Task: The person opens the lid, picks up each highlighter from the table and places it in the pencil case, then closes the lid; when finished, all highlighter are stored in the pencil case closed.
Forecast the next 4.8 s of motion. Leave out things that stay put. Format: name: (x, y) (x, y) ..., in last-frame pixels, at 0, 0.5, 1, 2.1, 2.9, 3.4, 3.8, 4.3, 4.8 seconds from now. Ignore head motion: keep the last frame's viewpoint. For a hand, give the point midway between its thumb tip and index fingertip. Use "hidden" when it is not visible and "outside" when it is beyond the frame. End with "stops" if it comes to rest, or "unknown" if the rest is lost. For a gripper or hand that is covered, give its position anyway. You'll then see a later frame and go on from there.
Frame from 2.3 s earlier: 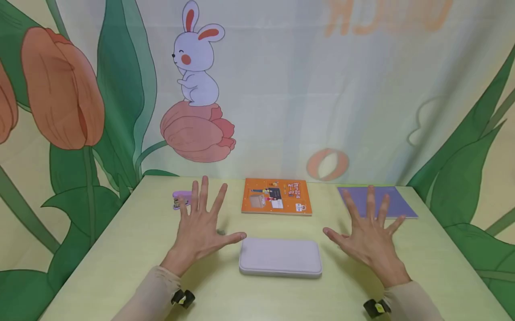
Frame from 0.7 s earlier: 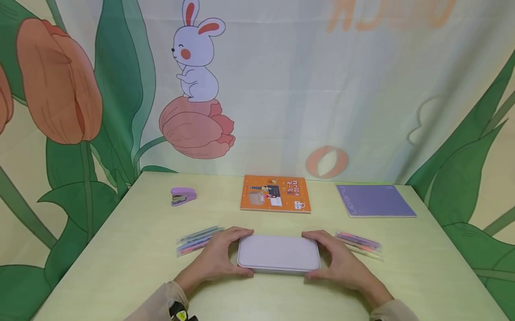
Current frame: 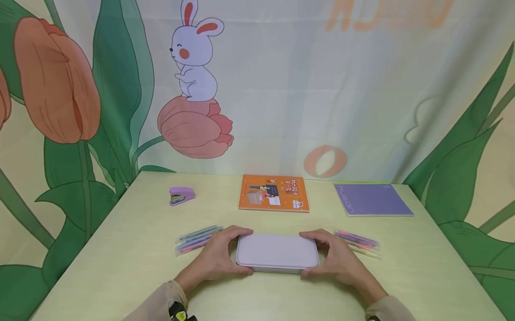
white hinged pencil case: (278, 253) (278, 252) (277, 243) stops
pink highlighter: (359, 237) (359, 237) (359, 237) (359, 237) (359, 237) (353, 236) (356, 236) (350, 229) (323, 227)
right hand: (297, 246) (301, 229) (308, 218) (319, 207) (351, 223) (349, 229) (349, 229) (341, 223) (316, 223)

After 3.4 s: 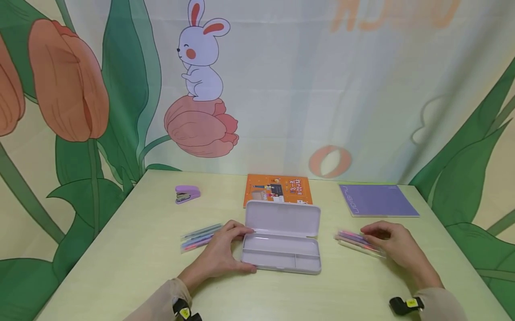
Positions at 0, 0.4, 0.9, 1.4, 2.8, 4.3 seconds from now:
pink highlighter: (358, 236) (361, 236) (355, 229) (328, 227) (282, 242) (282, 242)
right hand: (353, 229) (353, 230) (345, 223) (320, 223) (298, 221) (352, 234)

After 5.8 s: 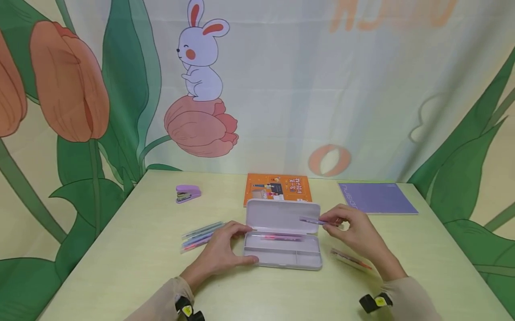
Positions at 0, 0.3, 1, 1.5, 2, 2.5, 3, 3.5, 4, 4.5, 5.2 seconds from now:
purple highlighter: (320, 223) (293, 227) (279, 246) stops
orange highlighter: (353, 259) (353, 259) (353, 259) (353, 259) (350, 257) (352, 253) (354, 248) (314, 232) (281, 242) stops
right hand: (315, 219) (292, 223) (310, 216) (337, 225) (337, 243) (342, 241) (343, 241) (307, 226) (283, 228) (319, 222) (347, 233)

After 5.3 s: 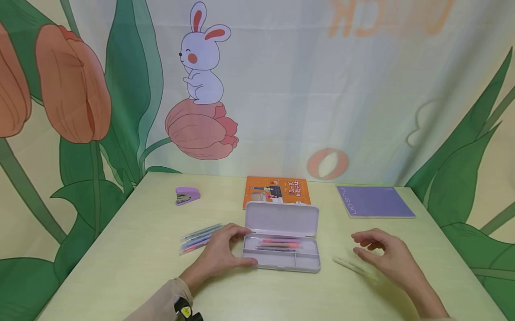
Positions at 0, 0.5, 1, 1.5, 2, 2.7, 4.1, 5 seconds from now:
pale yellow highlighter: (356, 270) (355, 269) (353, 265) (328, 245) (284, 237) (279, 246) stops
left hand: (255, 240) (254, 240) (255, 241) (255, 241) (254, 240) (254, 241) (221, 215) (205, 221)
right hand: (345, 238) (341, 257) (342, 256) (319, 237) (282, 231) (300, 231) (308, 245) (308, 245)

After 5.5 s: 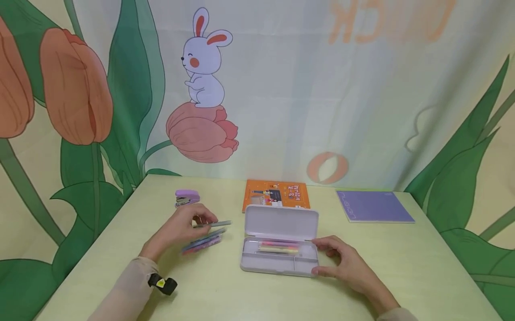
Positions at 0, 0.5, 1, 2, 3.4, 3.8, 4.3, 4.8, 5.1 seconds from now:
green highlighter: (211, 225) (249, 230) (271, 240) (280, 244) stops
gray-green highlighter: (204, 237) (204, 237) (204, 237) (204, 237) (208, 235) (204, 233) (220, 227) (262, 244) (269, 265)
left hand: (216, 220) (250, 225) (267, 233) (264, 226) (213, 227) (211, 227) (225, 223) (261, 238) (269, 248)

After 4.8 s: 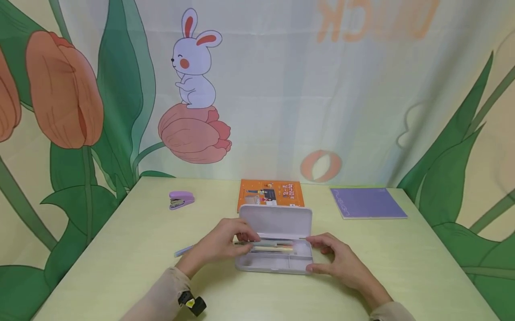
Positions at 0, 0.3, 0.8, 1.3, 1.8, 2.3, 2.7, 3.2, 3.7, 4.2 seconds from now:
gray-green highlighter: (256, 243) (263, 264) stops
blue highlighter: (186, 251) (186, 251) (186, 251) (186, 251) (186, 251) (196, 244) (197, 243) (208, 234) (245, 240) (263, 252)
left hand: (255, 237) (263, 247) (256, 235) (236, 221) (208, 227) (206, 235) (205, 236) (216, 228) (249, 234) (267, 243)

